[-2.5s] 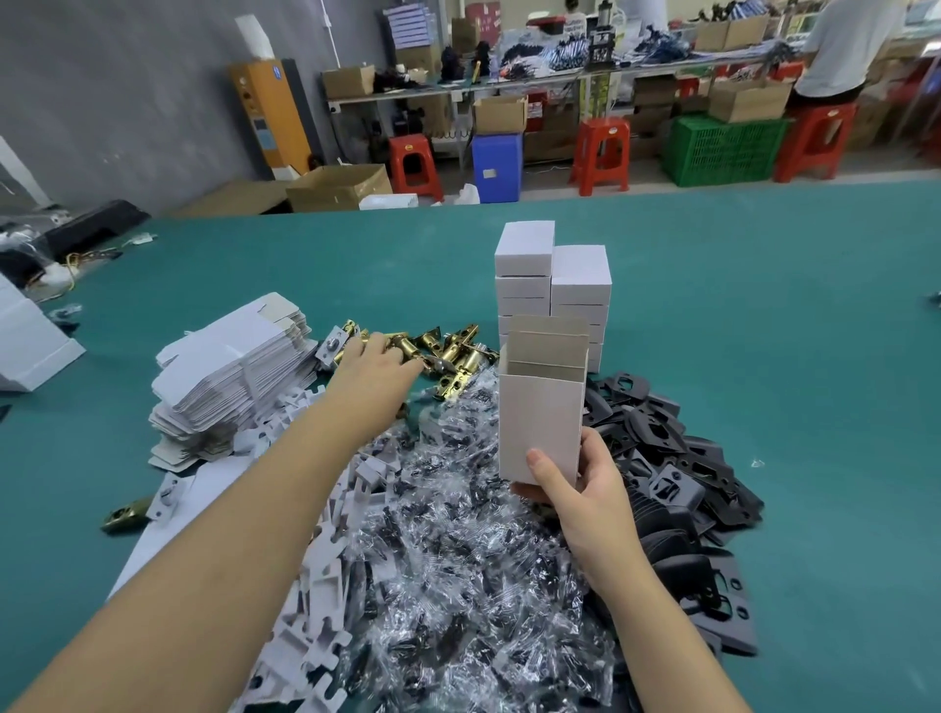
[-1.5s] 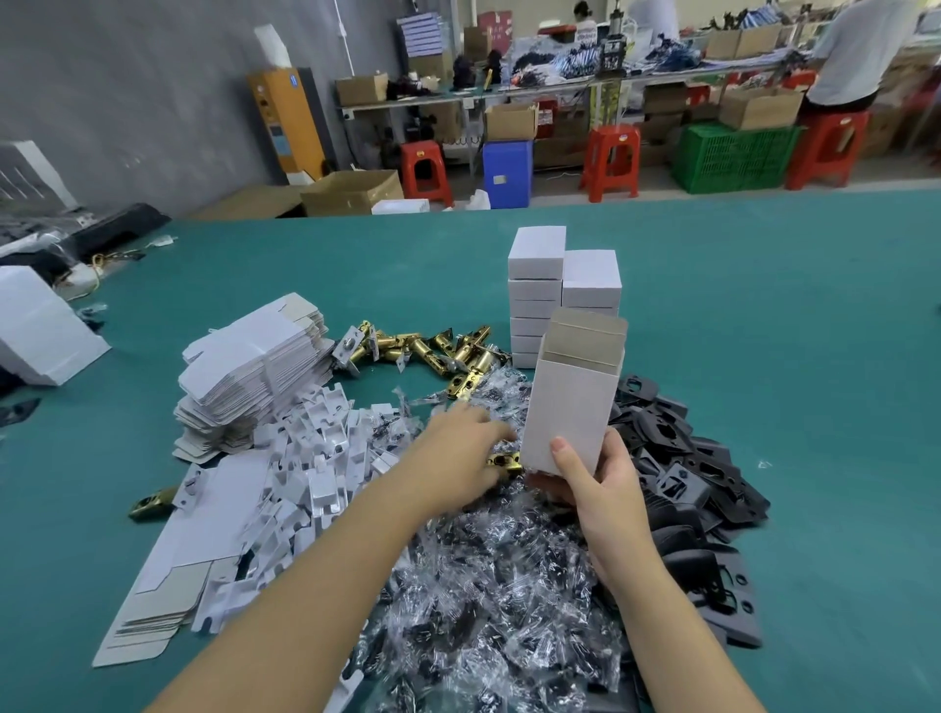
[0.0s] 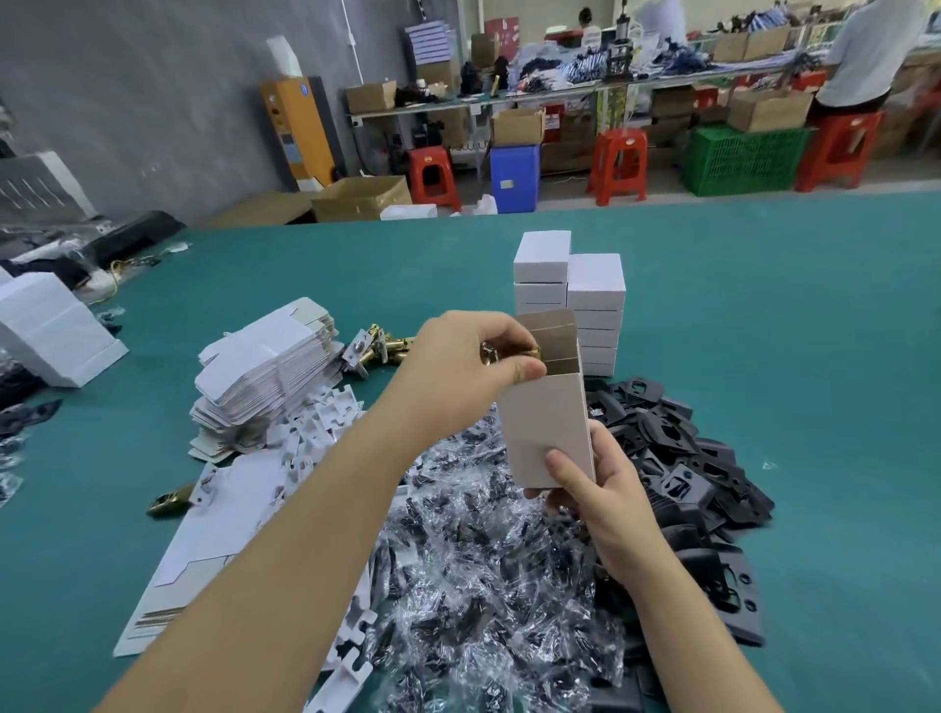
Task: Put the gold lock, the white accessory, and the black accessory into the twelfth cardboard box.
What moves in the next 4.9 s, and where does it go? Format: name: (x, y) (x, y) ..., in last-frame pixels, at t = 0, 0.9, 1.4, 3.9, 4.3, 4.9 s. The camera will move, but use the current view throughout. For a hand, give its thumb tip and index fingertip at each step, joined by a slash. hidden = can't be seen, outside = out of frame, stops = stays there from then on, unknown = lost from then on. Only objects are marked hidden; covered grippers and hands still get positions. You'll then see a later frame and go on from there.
white cardboard box: (545, 416) (529, 424) (531, 425) hidden hidden (496, 394)
left hand: (538, 365)/(536, 360) (378, 456)/(393, 455) (385, 447)/(387, 453) unknown

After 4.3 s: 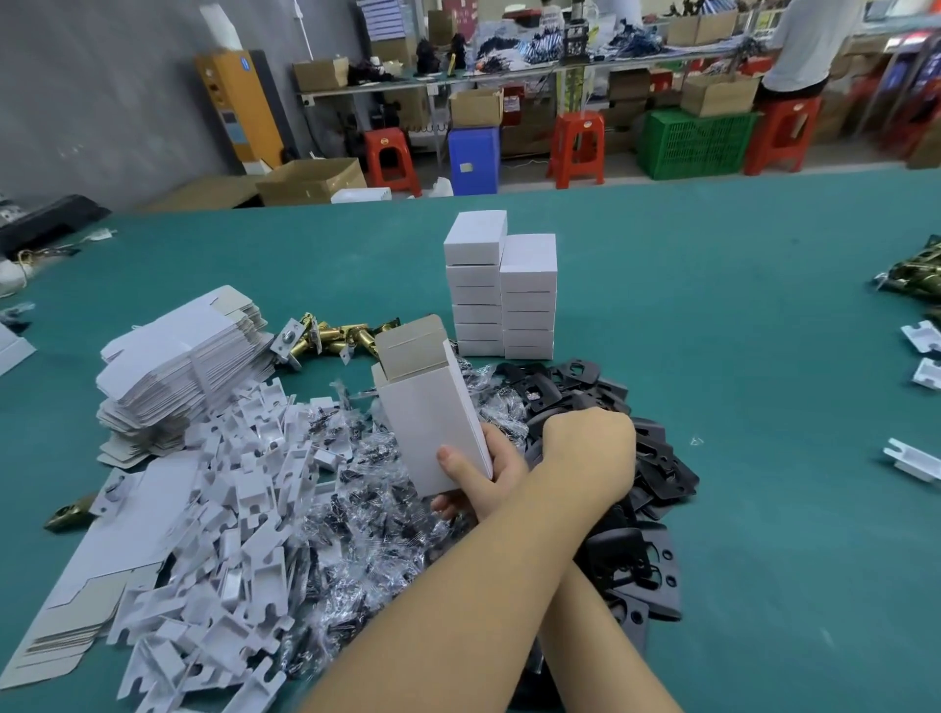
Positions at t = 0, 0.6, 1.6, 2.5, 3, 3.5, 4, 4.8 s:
white cardboard box: hidden (419, 382) (441, 415) (443, 419) (473, 399) (468, 402) (465, 403) (449, 410)
black accessory plate: hidden (539, 321) (407, 343) (440, 372) hidden hidden hidden hidden
small clear bag of screws: hidden hidden hidden hidden hidden hidden (339, 417) (396, 300)

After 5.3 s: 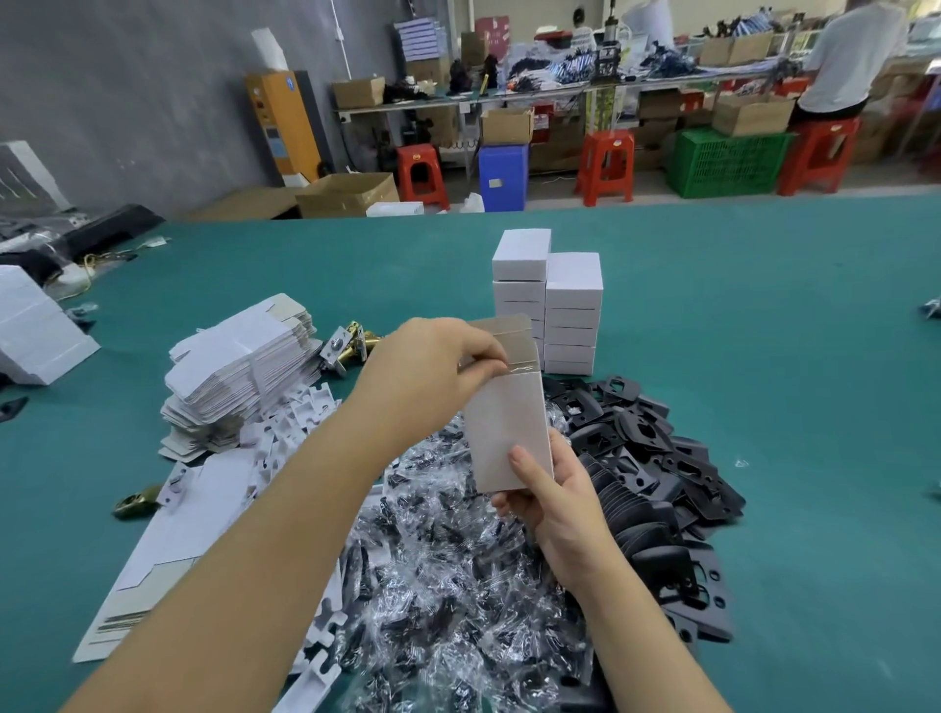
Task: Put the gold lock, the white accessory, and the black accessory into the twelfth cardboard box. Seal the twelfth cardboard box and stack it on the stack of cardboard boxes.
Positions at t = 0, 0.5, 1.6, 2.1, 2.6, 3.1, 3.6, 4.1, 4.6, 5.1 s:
white cardboard box: (506, 420) (509, 432) (512, 466) (505, 472) (507, 473) (509, 477) stops
left hand: (501, 360)/(507, 363) (530, 365)/(523, 378) (486, 450)/(494, 386) (472, 410)/(496, 406) (480, 416)/(498, 391) (503, 430)/(511, 427) (503, 444)/(512, 404) (497, 427)/(514, 405) (499, 437)/(517, 411) (509, 437)/(528, 411)
right hand: (503, 449)/(504, 423) (504, 451)/(505, 423) (530, 443)/(549, 391) (542, 437)/(523, 428) (543, 436)/(523, 426) (543, 431)/(544, 421) (534, 439)/(535, 409) (519, 454)/(528, 403) (530, 445)/(526, 402) (535, 436)/(530, 399)

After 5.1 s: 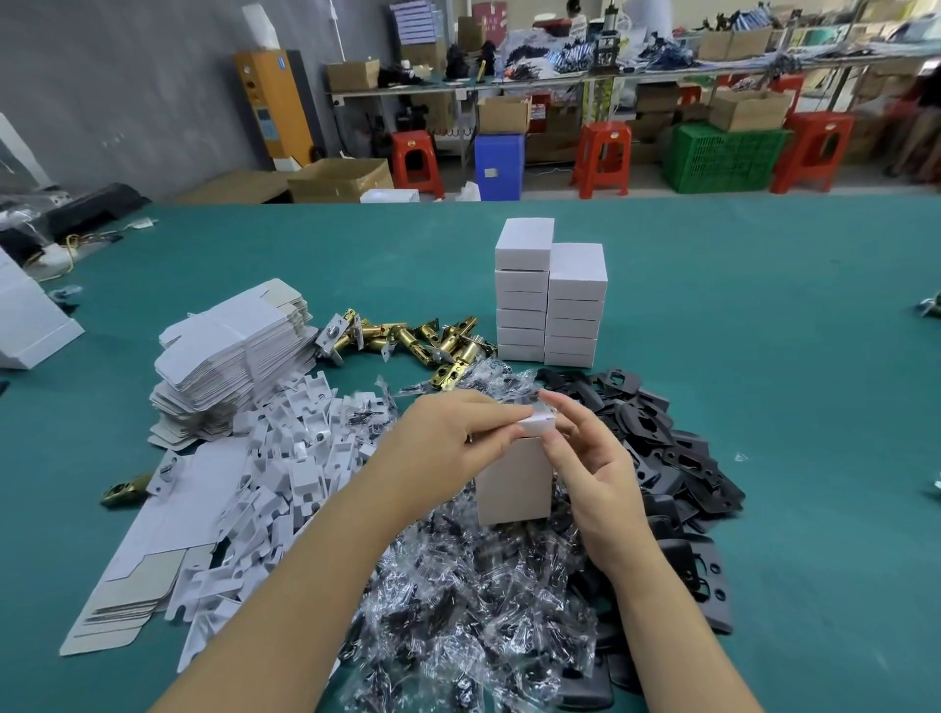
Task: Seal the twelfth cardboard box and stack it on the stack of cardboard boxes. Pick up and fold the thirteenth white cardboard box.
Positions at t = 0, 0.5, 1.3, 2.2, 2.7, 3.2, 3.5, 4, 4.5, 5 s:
white cardboard box: (515, 475) (517, 476) (516, 479) (603, 222) (601, 257) (592, 250) (583, 248) stops
white cardboard box: (168, 522) (168, 522) (168, 522) (168, 522) (168, 522) (168, 522) (168, 522) (168, 522) (202, 482) (211, 473)
left hand: (513, 429)/(533, 403) (504, 429)/(540, 403) (516, 455)/(540, 415) (575, 236)/(578, 209) (577, 281)/(591, 254) (592, 278)/(572, 250) (583, 262)/(586, 222) (204, 469)/(232, 462) (227, 495)/(199, 501) (224, 491)/(201, 509)
right hand: (541, 428)/(536, 390) (549, 429)/(537, 409) (540, 446)/(533, 429) (585, 415)/(574, 399) (590, 416)/(575, 402) (591, 418)/(573, 403) (591, 417)/(572, 405) (583, 421)/(561, 413) stops

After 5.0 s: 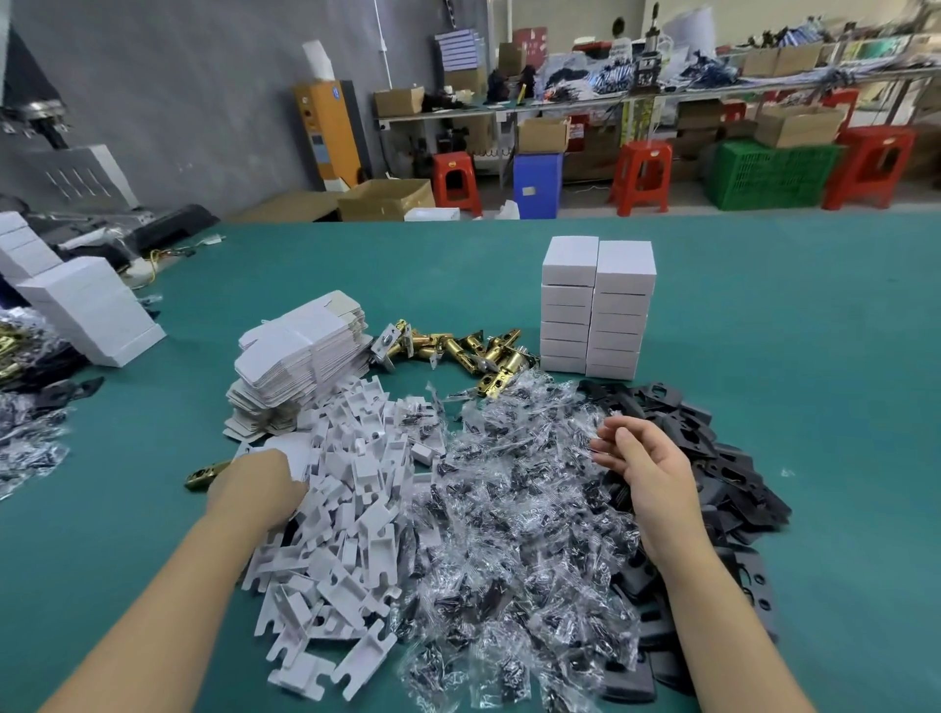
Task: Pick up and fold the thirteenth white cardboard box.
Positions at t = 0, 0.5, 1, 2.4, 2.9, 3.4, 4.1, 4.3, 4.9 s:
white cardboard box: (282, 462) (251, 466) (221, 501) (602, 440) (586, 454) (565, 461) (552, 472) stops
left hand: (290, 481)/(271, 495) (275, 470)/(286, 458) (278, 453)/(293, 441) (615, 448)/(581, 366) (599, 446)/(565, 394) (571, 432)/(520, 365) (560, 443)/(548, 426) (557, 444)/(551, 425) (542, 422)/(516, 386)
right hand: (622, 431)/(602, 420) (623, 431)/(603, 423) (622, 432)/(601, 423) (637, 411)/(568, 417) unknown

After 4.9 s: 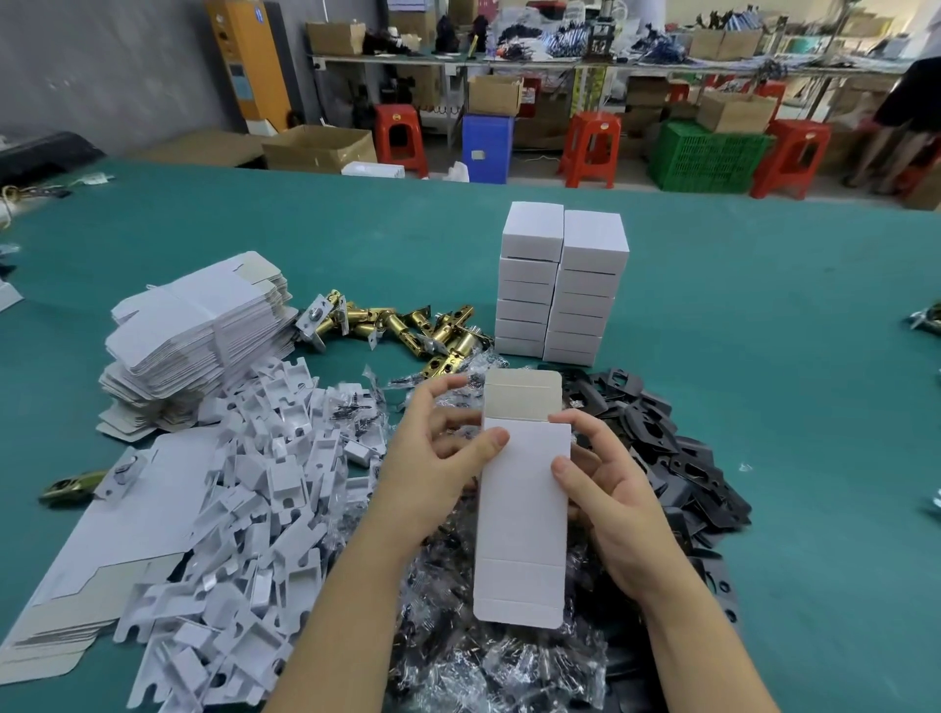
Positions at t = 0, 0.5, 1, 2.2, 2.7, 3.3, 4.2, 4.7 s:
white cardboard box: (523, 497) (521, 512) (528, 522) (524, 545) (524, 526) (526, 540) (530, 540) (536, 543)
left hand: (504, 425)/(473, 380) (503, 436)/(510, 421) (506, 439)/(501, 422) (518, 451)/(527, 423) (485, 425)/(504, 410) (469, 432)/(500, 408) (475, 429)/(510, 407) (487, 443)/(510, 413)
right hand: (550, 457)/(547, 418) (560, 449)/(544, 428) (559, 451)/(560, 432) (542, 465)/(550, 441) (528, 475)/(520, 438) (530, 486)/(510, 449) (533, 484)/(513, 448) (539, 488)/(515, 452)

